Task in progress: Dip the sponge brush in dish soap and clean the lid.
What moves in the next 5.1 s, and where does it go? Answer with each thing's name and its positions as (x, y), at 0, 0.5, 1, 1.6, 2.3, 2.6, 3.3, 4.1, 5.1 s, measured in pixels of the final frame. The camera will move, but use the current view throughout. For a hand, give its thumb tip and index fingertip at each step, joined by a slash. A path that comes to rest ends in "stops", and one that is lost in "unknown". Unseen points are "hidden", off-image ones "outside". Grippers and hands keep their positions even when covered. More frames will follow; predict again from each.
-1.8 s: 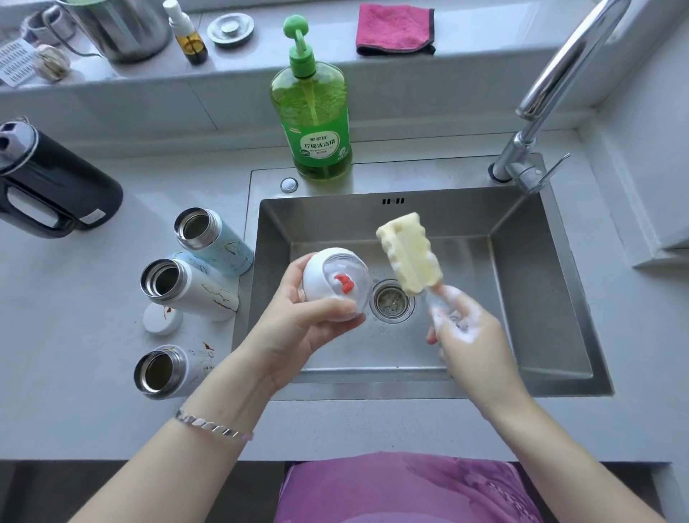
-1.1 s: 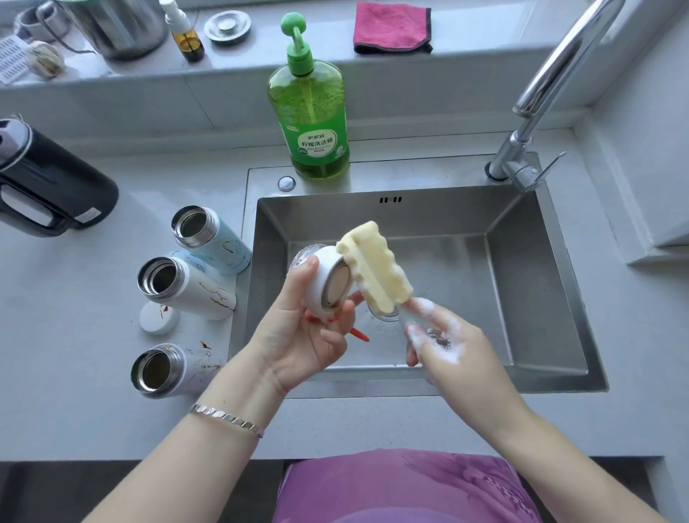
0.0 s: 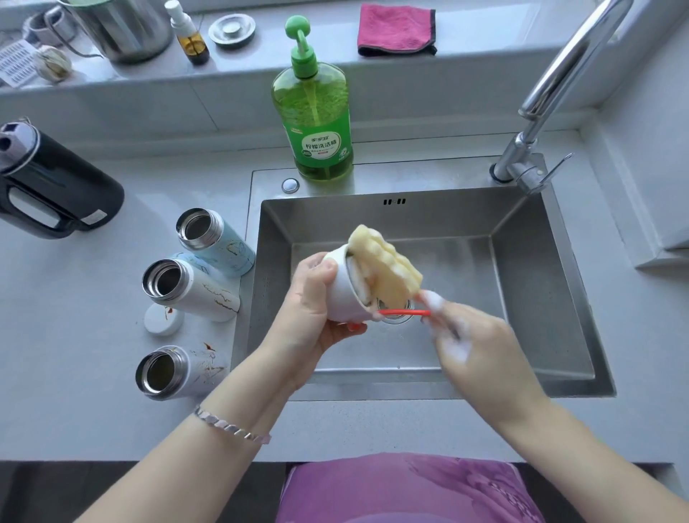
white domed lid with red loop: (344, 285) (317, 269) (338, 281) (329, 268) (323, 301) (334, 310) (330, 304) (347, 305) (339, 318)
yellow sponge brush with blue handle: (388, 270) (364, 299) (377, 271) (360, 327) (378, 291) (375, 290) (376, 290) (361, 320) (387, 269)
left hand: (335, 259)/(349, 257) (323, 247)/(329, 246) (334, 260)/(349, 253) (322, 260)/(324, 237) (344, 338)/(330, 266) (362, 352)/(346, 280) (354, 344)/(337, 280) (365, 352)/(353, 278) (367, 358)/(341, 296)
right hand: (424, 318)/(401, 295) (400, 336)/(372, 317) (410, 302)/(378, 288) (408, 346)/(388, 311) (432, 332)/(409, 305) (422, 328)/(403, 299) (421, 331)/(404, 307) (417, 359)/(393, 334) (417, 320)/(403, 301)

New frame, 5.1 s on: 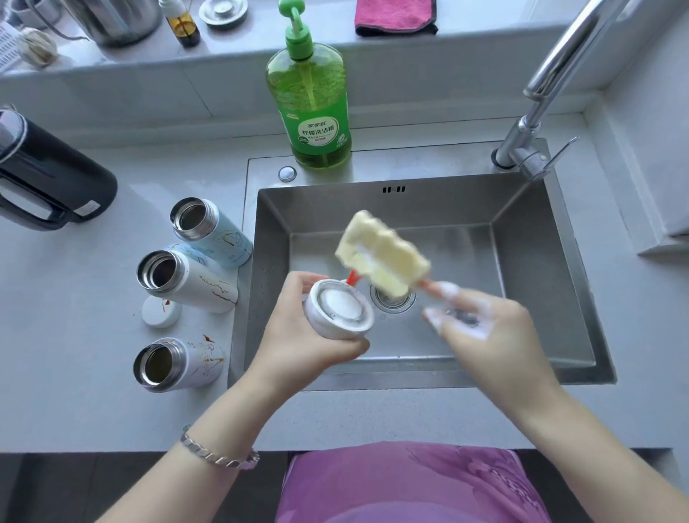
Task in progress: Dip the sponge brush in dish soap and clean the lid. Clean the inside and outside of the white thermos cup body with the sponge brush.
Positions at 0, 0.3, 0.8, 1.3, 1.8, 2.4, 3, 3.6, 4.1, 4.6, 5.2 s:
white domed lid with red loop: (338, 308) (336, 307) (320, 297) (333, 297) (315, 260) (316, 268) stops
yellow sponge brush with blue handle: (386, 258) (367, 278) (396, 265) (401, 277) (391, 238) (373, 236) (352, 298) (417, 272) (429, 279) (412, 275) (459, 253)
white thermos body with cartoon print: (180, 363) (180, 363) (180, 363) (180, 363) (180, 363) (180, 363) (184, 363) (372, 305) (380, 280) (406, 267) (388, 275)
left hand: (367, 349)/(340, 286) (367, 348)/(338, 287) (315, 274)/(357, 283) (337, 284)/(359, 289) (321, 263)/(303, 256) (336, 264)/(331, 253) (191, 389)/(179, 389) (357, 322)/(367, 309) (370, 297)/(377, 281) (390, 286)/(398, 277) (378, 312)/(377, 299)
right hand: (417, 310)/(403, 291) (405, 323)/(393, 305) (429, 320)/(418, 295) (425, 314)/(416, 297) (409, 256)/(402, 248) (397, 255)/(388, 244) (388, 323)/(373, 306) (452, 322)/(431, 290) (465, 327)/(443, 296) (453, 326)/(431, 318) (487, 303)/(469, 276)

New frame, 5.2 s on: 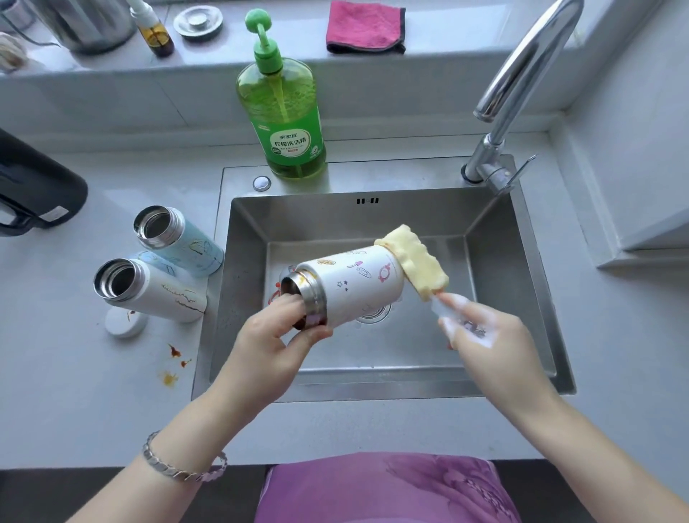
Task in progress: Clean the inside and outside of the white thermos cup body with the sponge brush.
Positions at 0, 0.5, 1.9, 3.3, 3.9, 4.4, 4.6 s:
yellow sponge brush with blue handle: (416, 265) (356, 283) (351, 298) (362, 308) (394, 290) (366, 277) (410, 279)
white thermos body with cartoon print: (347, 286) (351, 306) (351, 292) (332, 305) (347, 307) (349, 310) (356, 304)
left hand: (331, 323)/(333, 310) (333, 333)/(317, 339) (343, 317)/(343, 301) (333, 319)/(316, 326) (333, 338)/(328, 320) (332, 346)/(326, 335) (339, 343)/(322, 336)
right hand: (442, 315)/(424, 288) (404, 333)/(380, 303) (392, 347)/(368, 320) (403, 364)/(387, 346) (424, 320)/(408, 308) (403, 324)/(383, 306) (426, 296)/(404, 304)

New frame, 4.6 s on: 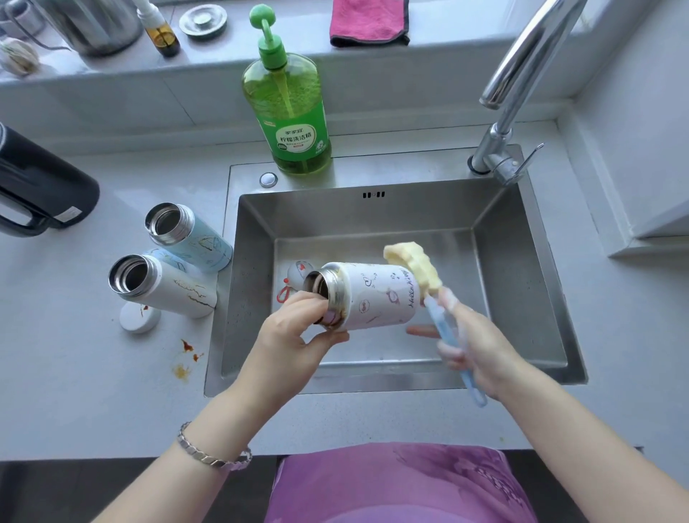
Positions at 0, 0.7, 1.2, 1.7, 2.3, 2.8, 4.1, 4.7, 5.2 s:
yellow sponge brush with blue handle: (418, 270) (425, 258) (442, 240) (382, 274) (402, 279) (402, 290) (388, 234) (396, 258) (386, 252)
white thermos body with cartoon print: (364, 294) (385, 325) (390, 313) (355, 295) (366, 314) (367, 329) (368, 309) (352, 286) (365, 306)
left hand: (347, 333)/(331, 326) (370, 304)/(334, 325) (363, 309)/(364, 316) (356, 327)/(351, 331) (333, 332)/(345, 332) (330, 344)/(342, 345) (378, 339)/(367, 280) (366, 324)/(350, 269) (373, 342)/(362, 274)
right hand: (434, 286)/(411, 294) (420, 300)/(402, 303) (417, 325)/(423, 279) (420, 313)/(402, 302) (433, 313)/(414, 300) (436, 314)/(416, 312) (380, 302)/(391, 272) (427, 301)/(407, 297) (421, 301)/(400, 292)

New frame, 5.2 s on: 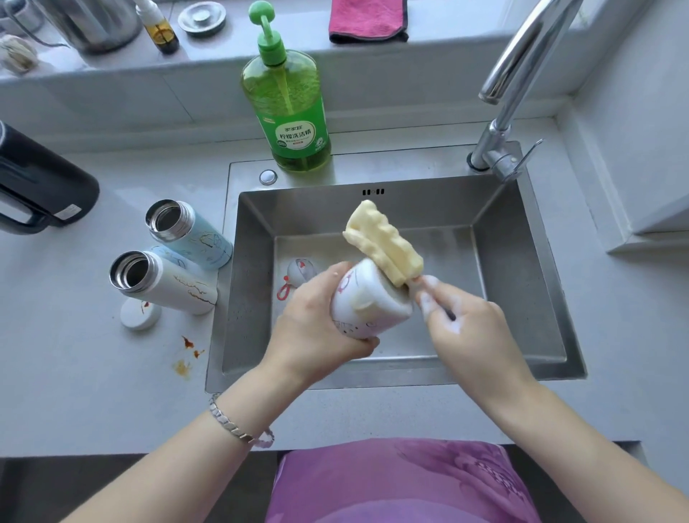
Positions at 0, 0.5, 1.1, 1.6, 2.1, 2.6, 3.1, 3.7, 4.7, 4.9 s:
yellow sponge brush with blue handle: (386, 247) (397, 243) (390, 263) (390, 262) (398, 272) (427, 249) (412, 244) (365, 282) (407, 287) (406, 292)
white thermos body with cartoon print: (366, 301) (364, 286) (344, 273) (358, 297) (372, 318) (379, 283) (331, 295) (347, 313) (339, 315) (337, 315)
left hand: (373, 337)/(363, 269) (368, 319)/(359, 260) (358, 312)/(345, 257) (361, 333)/(356, 272) (363, 345)/(372, 282) (378, 319)/(330, 211) (365, 300)/(339, 272) (372, 335)/(347, 293) (318, 330)/(335, 273) (316, 333)/(334, 277)
right hand: (421, 296)/(400, 286) (426, 290)/(406, 280) (425, 305)/(402, 304) (419, 302)/(398, 301) (394, 292)/(388, 314) (416, 281)/(398, 285) (431, 289)/(413, 294) (411, 309)/(400, 297) (465, 306)/(447, 314) (459, 305)/(443, 314)

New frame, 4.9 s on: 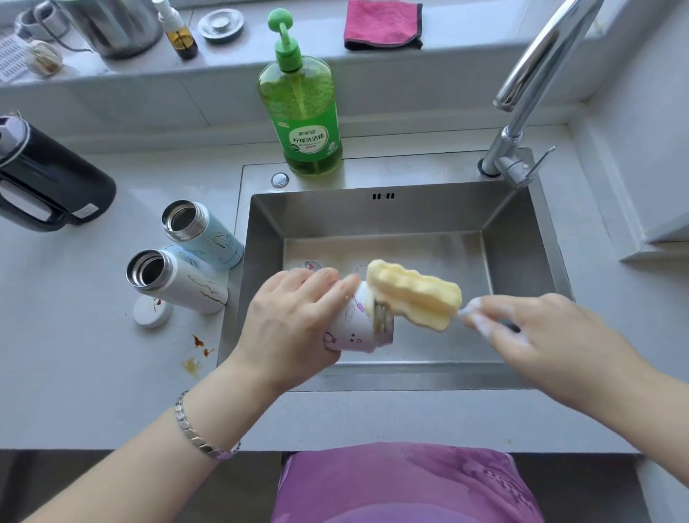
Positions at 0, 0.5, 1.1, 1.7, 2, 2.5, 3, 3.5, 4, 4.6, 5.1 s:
yellow sponge brush with blue handle: (418, 295) (411, 305) (410, 285) (426, 289) (410, 332) (403, 331) (389, 338) (398, 326) (385, 347) (404, 334) (406, 341)
white thermos body with cartoon print: (348, 317) (345, 317) (333, 273) (333, 301) (367, 345) (348, 347) (332, 333) (348, 349) (348, 354) (364, 364) (364, 362)
left hand: (327, 334)/(346, 279) (328, 335)/(345, 279) (363, 314)/(336, 241) (347, 339)/(334, 271) (362, 382)/(377, 307) (340, 382)/(354, 312) (332, 370)/(340, 299) (345, 391)/(351, 312) (351, 395)/(350, 313) (369, 402)/(368, 325) (371, 403)/(367, 328)
right hand: (471, 309)/(455, 318) (465, 317)/(451, 329) (443, 309)/(429, 327) (468, 313)/(447, 329) (425, 327)/(435, 353) (425, 320)/(433, 339) (410, 329)/(404, 327) (423, 314)/(425, 333) (416, 348)/(408, 354) (407, 290)/(403, 327) (401, 331)/(395, 329)

